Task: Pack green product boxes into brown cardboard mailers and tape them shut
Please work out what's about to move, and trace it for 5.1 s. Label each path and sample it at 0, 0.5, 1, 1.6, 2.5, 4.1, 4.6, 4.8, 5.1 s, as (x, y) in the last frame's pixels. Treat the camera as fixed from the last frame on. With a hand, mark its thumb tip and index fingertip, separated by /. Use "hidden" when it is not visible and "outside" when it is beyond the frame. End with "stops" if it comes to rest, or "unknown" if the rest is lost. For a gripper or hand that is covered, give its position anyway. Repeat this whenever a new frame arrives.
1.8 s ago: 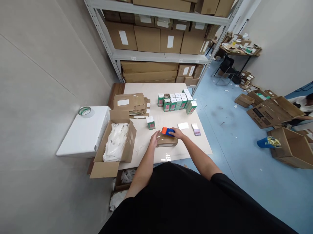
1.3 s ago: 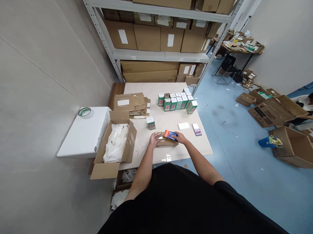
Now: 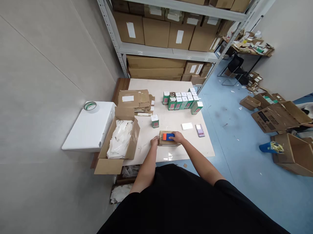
orange and blue tape dispenser: (168, 136) (168, 136) (170, 136) (198, 137) (195, 140) (194, 144) stops
small brown cardboard mailer: (169, 140) (169, 140) (170, 140) (171, 138) (170, 137) (172, 134) (171, 136) (172, 135) (172, 140)
right hand: (169, 138)/(171, 136) (168, 138)/(170, 135) (170, 138)/(173, 135) (197, 138)/(200, 136) (192, 141)/(193, 139) (182, 138)/(183, 140) unknown

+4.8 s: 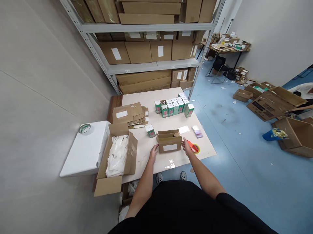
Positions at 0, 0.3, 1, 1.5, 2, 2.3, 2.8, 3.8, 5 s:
small brown cardboard mailer: (169, 142) (170, 146) (168, 149) (168, 147) (173, 148) (174, 147) (157, 162) (137, 179) (171, 144)
small white packet: hidden hidden hidden hidden hidden hidden hidden (125, 147) (169, 142)
right hand: (184, 138)/(179, 142) (182, 142)/(181, 148) (177, 148)/(179, 147) (181, 145)/(180, 147) (185, 143)/(183, 140) (183, 142)/(178, 136) (162, 147)/(156, 139) (122, 154)/(120, 154) (172, 145)/(169, 140)

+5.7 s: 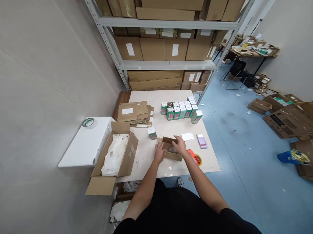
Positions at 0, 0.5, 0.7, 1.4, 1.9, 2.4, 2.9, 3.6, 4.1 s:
small brown cardboard mailer: (171, 149) (166, 147) (166, 147) (166, 147) (166, 147) (166, 147) (175, 149) (155, 182) (128, 199)
green and white product box: (152, 133) (152, 133) (149, 134) (147, 132) (170, 142) (172, 148) (174, 149) (156, 176) (138, 187)
left hand: (165, 154)/(167, 152) (152, 140)/(153, 136) (146, 134)/(144, 130) (138, 133)/(136, 128) (158, 139)/(158, 135) (165, 155)/(166, 147) (167, 155)/(166, 154) (152, 189)/(152, 188) (134, 204)/(135, 202)
right hand: (173, 142)/(173, 136) (155, 131)/(159, 130) (150, 132)/(153, 130) (151, 132)/(156, 131) (176, 144)/(180, 141) (179, 149)/(183, 144) (186, 154)/(187, 146) (159, 163)/(155, 156) (118, 170)/(112, 162)

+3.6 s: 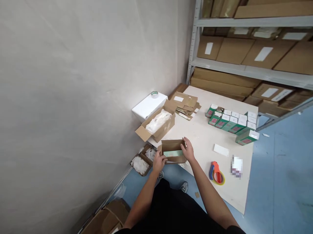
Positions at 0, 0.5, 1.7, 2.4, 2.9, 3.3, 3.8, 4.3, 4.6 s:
small brown cardboard mailer: (173, 151) (154, 147) (164, 149) (195, 146) (192, 146) stops
green and white product box: (173, 153) (158, 150) (166, 151) (190, 147) (192, 145) (192, 145) (192, 145) (192, 145) hidden
small white packet: hidden hidden (165, 123) (194, 143) (192, 145) (192, 145) (192, 145) hidden hidden
left hand: (165, 159)/(166, 159) (151, 156)/(152, 156) (158, 158)/(159, 158) (184, 149)/(185, 149) (183, 145)/(185, 138) (185, 150)/(188, 139) (185, 148)/(187, 141) (187, 142)/(189, 132) (186, 143)/(190, 142)
right hand: (182, 145)/(182, 138) (153, 129)/(153, 123) (165, 124)/(165, 123) (198, 150)/(199, 144) (205, 156)/(211, 153) (199, 157)/(207, 156) (194, 156)/(199, 151) (201, 155)/(207, 157) (202, 155)/(209, 153)

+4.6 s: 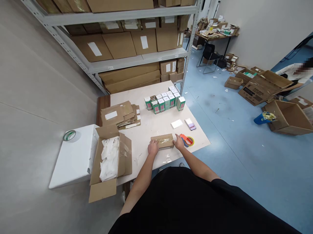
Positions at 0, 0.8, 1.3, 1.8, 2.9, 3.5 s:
orange and blue tape dispenser: (187, 140) (186, 138) (185, 135) (169, 136) (165, 140) (167, 140)
left hand: (157, 145)/(159, 141) (163, 145)/(158, 141) (163, 145)/(158, 141) (164, 146)/(161, 140) (160, 137)/(161, 137) (156, 138)/(157, 139)
right hand: (173, 141)/(175, 134) (184, 143)/(185, 141) (184, 140)/(184, 138) (169, 141)/(172, 138) (170, 145)/(167, 140) (168, 141)/(167, 137)

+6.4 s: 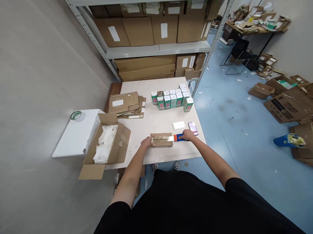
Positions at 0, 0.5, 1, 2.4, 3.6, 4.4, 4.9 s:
orange and blue tape dispenser: (179, 137) (181, 138) (180, 141) (152, 134) (177, 137) (142, 139) (150, 137)
small brown cardboard mailer: (161, 140) (163, 139) (163, 140) (150, 140) (160, 138) (143, 143) (153, 141)
left hand: (154, 145)/(153, 136) (158, 144)/(156, 134) (154, 139)/(152, 133) (146, 133)/(148, 133) (156, 133)/(156, 133) (134, 136)/(137, 136) (146, 136)/(146, 135)
right hand: (179, 138)/(183, 136) (181, 140)/(185, 138) (179, 142)/(183, 142) (151, 135)/(158, 133) (177, 137)/(183, 137) (141, 139)/(148, 138) (149, 138)/(155, 135)

